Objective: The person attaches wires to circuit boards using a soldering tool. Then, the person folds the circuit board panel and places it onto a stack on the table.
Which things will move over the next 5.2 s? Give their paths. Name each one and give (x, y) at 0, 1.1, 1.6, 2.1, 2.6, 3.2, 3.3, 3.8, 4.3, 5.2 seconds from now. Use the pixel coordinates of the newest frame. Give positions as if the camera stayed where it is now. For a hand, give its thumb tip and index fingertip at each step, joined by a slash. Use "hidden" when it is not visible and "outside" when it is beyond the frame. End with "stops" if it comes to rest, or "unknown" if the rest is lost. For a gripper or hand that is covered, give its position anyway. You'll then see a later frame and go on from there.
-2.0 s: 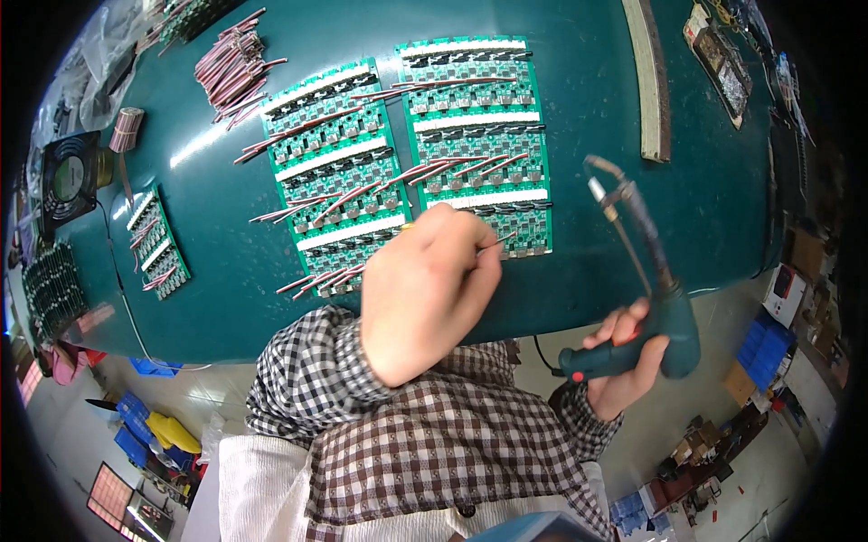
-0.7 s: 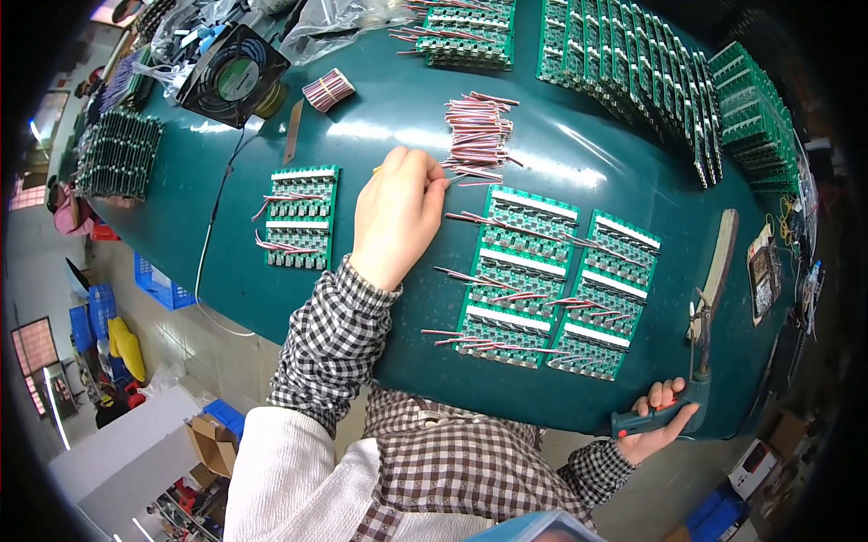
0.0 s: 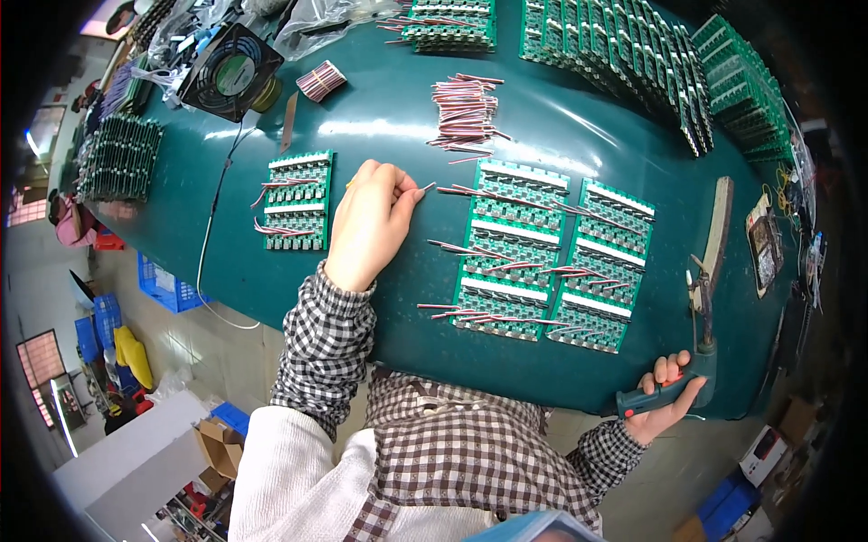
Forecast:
teal soldering gun: (700, 359) (660, 436) (653, 440) (649, 443) (658, 434) (634, 442) stops
left hand: (412, 193)/(403, 189) (586, 324)/(590, 323) stops
right hand: (701, 378)/(683, 358) (653, 460)/(641, 427) (633, 462)/(636, 426) (630, 465)/(635, 427) (640, 456)/(638, 423) (613, 463)/(618, 432) (612, 462)/(617, 432) (605, 459)/(616, 434) (599, 457)/(615, 438) (601, 459)/(613, 443)

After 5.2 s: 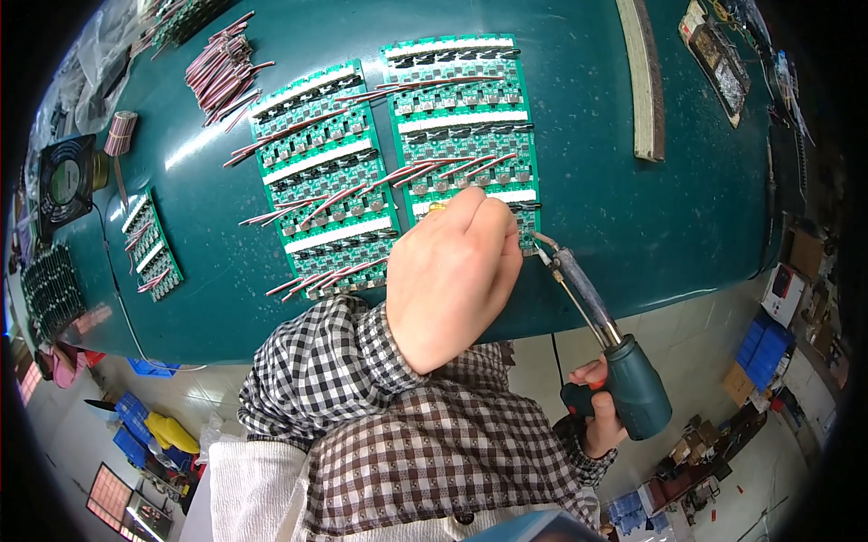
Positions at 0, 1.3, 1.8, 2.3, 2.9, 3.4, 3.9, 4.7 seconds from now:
teal soldering gun: (625, 364) (619, 361) (618, 359) (621, 362) (620, 360) (615, 355) (612, 354) (685, 302)
right hand: (588, 395)/(604, 362) (581, 395)/(605, 357) (582, 394)/(605, 357) (587, 396)/(602, 363) (585, 398)/(600, 357) (574, 392)/(601, 352) (570, 390)/(600, 347) (682, 322)/(646, 281)

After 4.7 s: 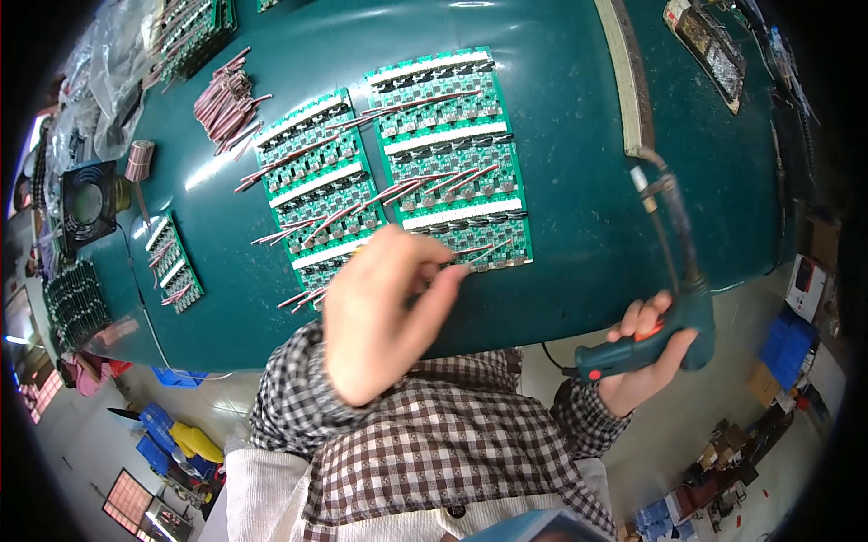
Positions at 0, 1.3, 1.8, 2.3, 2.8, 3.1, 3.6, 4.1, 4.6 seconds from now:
teal soldering gun: (685, 312) (755, 185) (765, 182) stops
green circuit board panel with wires: (450, 157) (413, 111) (315, 159) (287, 166) (309, 166) (326, 167) (337, 169) (334, 166) (305, 166)
left hand: (449, 268)/(440, 254) (230, 85)/(233, 66) (176, 178)/(192, 147) (171, 202)/(181, 170) (193, 192)/(202, 168) (212, 184)/(220, 164) (227, 178)/(240, 154) unknown
right hand: (693, 335)/(656, 291) (783, 185)/(757, 160) (741, 196)/(738, 217) (422, 174)/(466, 161) (415, 187)/(447, 137) (420, 198)/(471, 150) (410, 203)/(457, 131) (432, 178)/(461, 160) (499, 195)/(489, 130)

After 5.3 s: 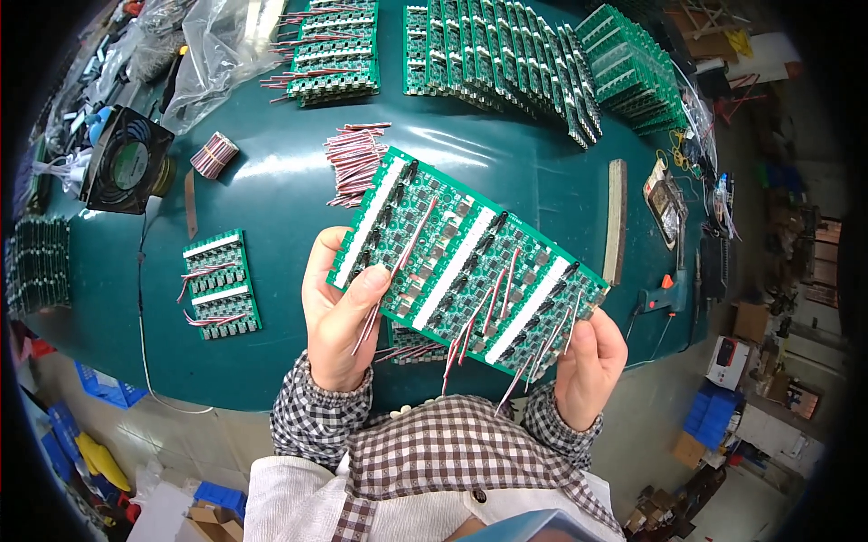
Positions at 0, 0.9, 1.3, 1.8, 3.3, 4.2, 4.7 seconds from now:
green circuit board panel with wires: (464, 268) (492, 269) (469, 266) (473, 271) (520, 258) (359, 20) (347, 35)
green circuit board panel with wires: (414, 347) (414, 347) (414, 347) (428, 341) (486, 358) (340, 48) (334, 53)
left hand: (378, 266)/(362, 234) (368, 301)/(359, 270) (370, 282)/(362, 257) (401, 293)/(392, 268) (452, 328)/(455, 292) (327, 21)/(312, 11) (316, 41)/(291, 9)
right hand: (580, 328)/(569, 296) (548, 304)/(535, 282) (523, 300)/(508, 278) (521, 310)/(513, 287) (520, 301)/(545, 263) (378, 24)/(391, 31) (362, 36)/(378, 39)

